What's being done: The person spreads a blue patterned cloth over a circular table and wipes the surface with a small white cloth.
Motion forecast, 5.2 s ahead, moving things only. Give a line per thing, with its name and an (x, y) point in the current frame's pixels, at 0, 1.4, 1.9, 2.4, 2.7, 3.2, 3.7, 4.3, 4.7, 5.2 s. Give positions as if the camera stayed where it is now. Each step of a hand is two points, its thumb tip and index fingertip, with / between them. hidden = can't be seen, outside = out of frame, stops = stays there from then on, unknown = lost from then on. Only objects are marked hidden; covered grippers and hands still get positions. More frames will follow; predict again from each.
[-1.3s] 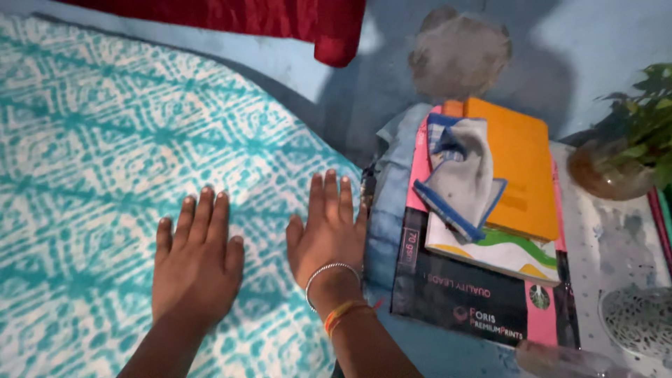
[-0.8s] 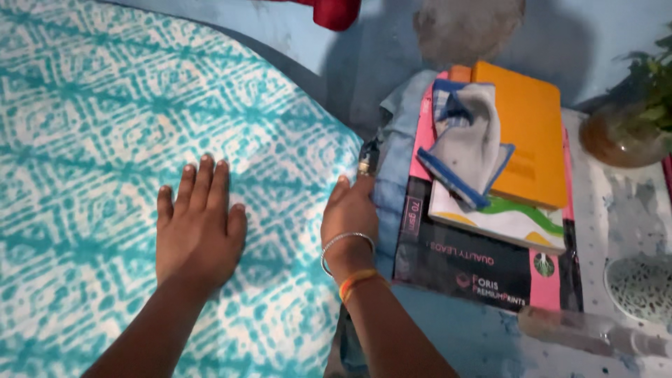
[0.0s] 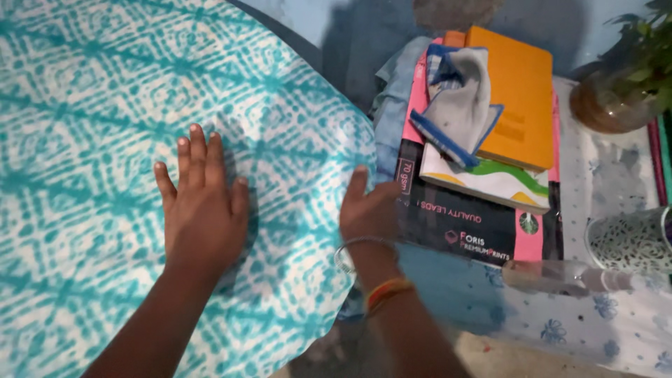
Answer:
turquoise and white patterned tablecloth: (136, 184) (16, 136) outside outside outside outside outside outside outside outside
left hand: (241, 181)/(210, 136) (86, 168)/(51, 114) outside outside outside outside outside outside outside outside
right hand: (361, 169)/(384, 188) (132, 178)/(155, 124) outside/(24, 88) outside outside outside outside outside outside outside

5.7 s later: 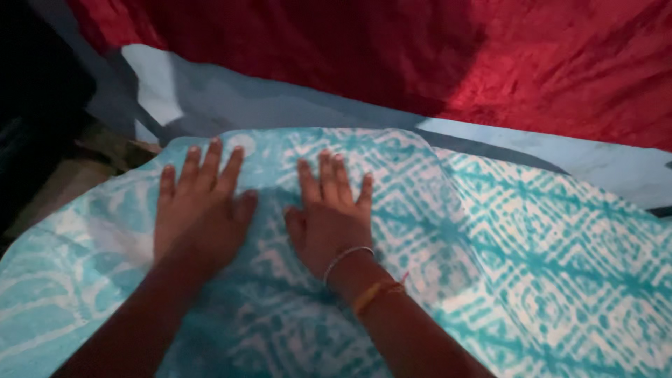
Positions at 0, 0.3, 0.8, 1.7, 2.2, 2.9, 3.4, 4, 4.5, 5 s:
turquoise and white patterned tablecloth: (341, 299) (362, 288) (337, 292) (388, 345) (486, 334) (491, 273) (510, 295) (578, 305) (627, 297) outside
left hand: (250, 190)/(231, 145) (268, 185)/(247, 140) (214, 235)/(175, 184) (361, 331)/(338, 274) (554, 265)/(554, 212) (505, 208)/(487, 163) (528, 210)/(512, 166) (621, 267)/(623, 216) (608, 259)/(601, 214) outside
right hand: (292, 204)/(307, 153) (391, 203)/(410, 157) (363, 218)/(385, 171) (437, 287)/(460, 238) (594, 310)/(624, 271) (539, 221)/(569, 183) (624, 248)/(663, 224) (668, 310)/outside outside outside

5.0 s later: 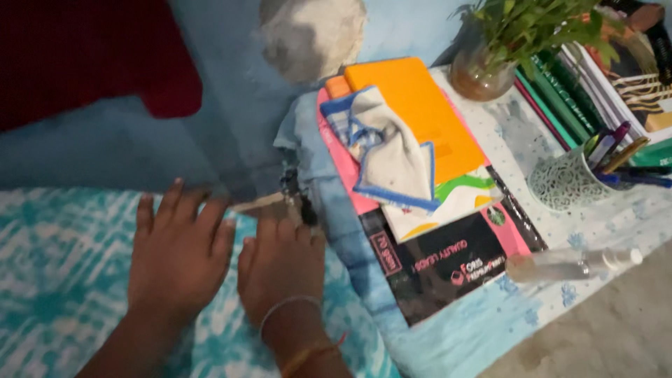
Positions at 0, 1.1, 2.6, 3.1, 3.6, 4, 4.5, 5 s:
turquoise and white patterned tablecloth: (116, 299) (116, 299) (116, 299) (116, 299) (116, 299) (116, 299) (208, 342) (237, 327)
small white cloth with blue border: (384, 149) (391, 137) (413, 186) (121, 236) (159, 293) (188, 319) stops
left hand: (226, 224)/(218, 197) (373, 186)/(378, 139) (438, 182)/(446, 164) (163, 229)/(158, 190) (65, 328)/(49, 265) (44, 292)/(54, 259) (341, 307)/(339, 289) (357, 273)/(351, 269)
right hand: (247, 244)/(264, 221) (404, 193)/(407, 160) (468, 136)/(436, 144) (141, 282)/(157, 280) (155, 346)/(156, 283) (246, 313)/(283, 265) (347, 315)/(356, 324) (366, 305)/(366, 310)

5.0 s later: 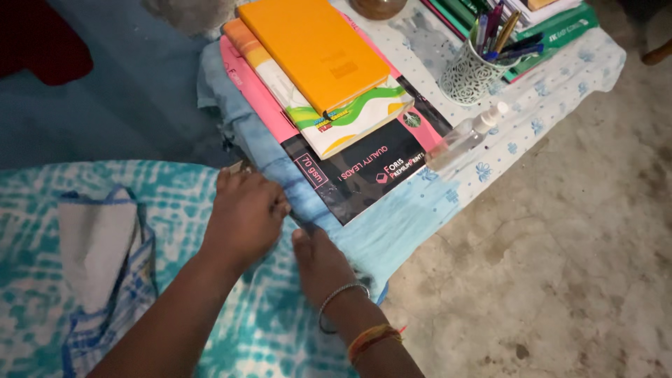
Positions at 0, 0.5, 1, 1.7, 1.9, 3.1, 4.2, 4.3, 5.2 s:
turquoise and white patterned tablecloth: (168, 278) (124, 337) (161, 296) (208, 306) (166, 299) (98, 327) stops
small white cloth with blue border: (105, 268) (105, 268) (105, 268) (105, 268) (105, 268) (127, 255) outside outside (14, 298)
left hand: (284, 208)/(279, 206) (263, 212)/(264, 175) (260, 215)/(254, 193) (257, 231)/(249, 216) (255, 225)/(248, 210) outside outside outside outside
right hand: (298, 236)/(307, 244) (320, 219)/(327, 222) (298, 232)/(310, 238) (266, 256)/(280, 267) (266, 251)/(279, 266) (75, 301)/(95, 236) outside outside (25, 335)/(4, 286)

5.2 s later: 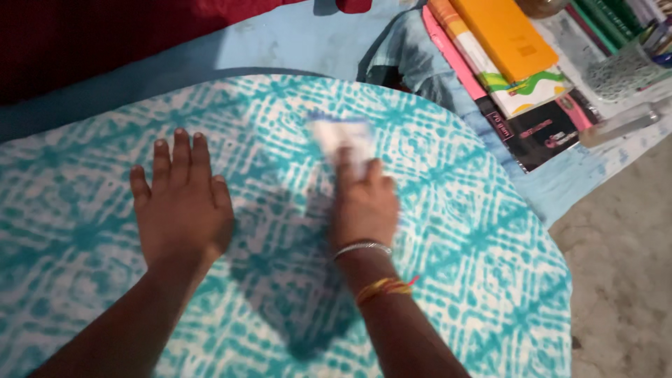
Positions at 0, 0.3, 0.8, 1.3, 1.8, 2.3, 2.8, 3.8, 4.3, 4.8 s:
small white cloth with blue border: (349, 158) (231, 175) (244, 165) (347, 132) (387, 132) (382, 133) (254, 173) (322, 195) (372, 280) outside
left hand: (213, 180)/(191, 136) (230, 197)/(210, 150) (214, 194)/(197, 151) (216, 178)/(197, 136) (220, 175)/(201, 134) (212, 176)/(191, 132) (216, 172)/(193, 130) (222, 175)/(196, 133) (200, 360)/(161, 314) outside
right hand: (351, 188)/(347, 146) (216, 218)/(208, 168) (245, 201)/(229, 149) (335, 155)/(335, 125) (379, 173)/(373, 135) (374, 163)/(373, 132) (254, 217)/(245, 181) (299, 218)/(302, 188) (373, 307)/(360, 260) outside

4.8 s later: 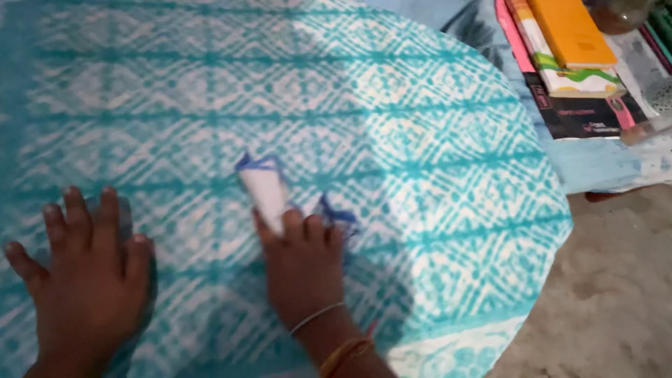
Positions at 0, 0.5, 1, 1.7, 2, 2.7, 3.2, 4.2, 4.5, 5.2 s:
turquoise and white patterned tablecloth: (226, 178) (226, 178) (226, 178) (226, 178) (226, 178) (226, 178) (254, 191) (237, 193) (262, 198) (262, 198)
small white cloth with blue border: (278, 205) (167, 256) (235, 243) (52, 236) (62, 146) (9, 164) (28, 159) (2, 172) (259, 108) (388, 162)
left hand: (137, 241)/(97, 195) (106, 261)/(74, 213) outside outside outside outside outside outside (159, 173)/(129, 124) (339, 181)/(334, 140)
right hand: (276, 250)/(259, 210) (160, 299)/(140, 259) (226, 284)/(212, 247) (44, 282)/(13, 231) (48, 195)/(27, 143) outside (9, 199)/outside outside (246, 141)/(241, 120) (360, 189)/(368, 156)

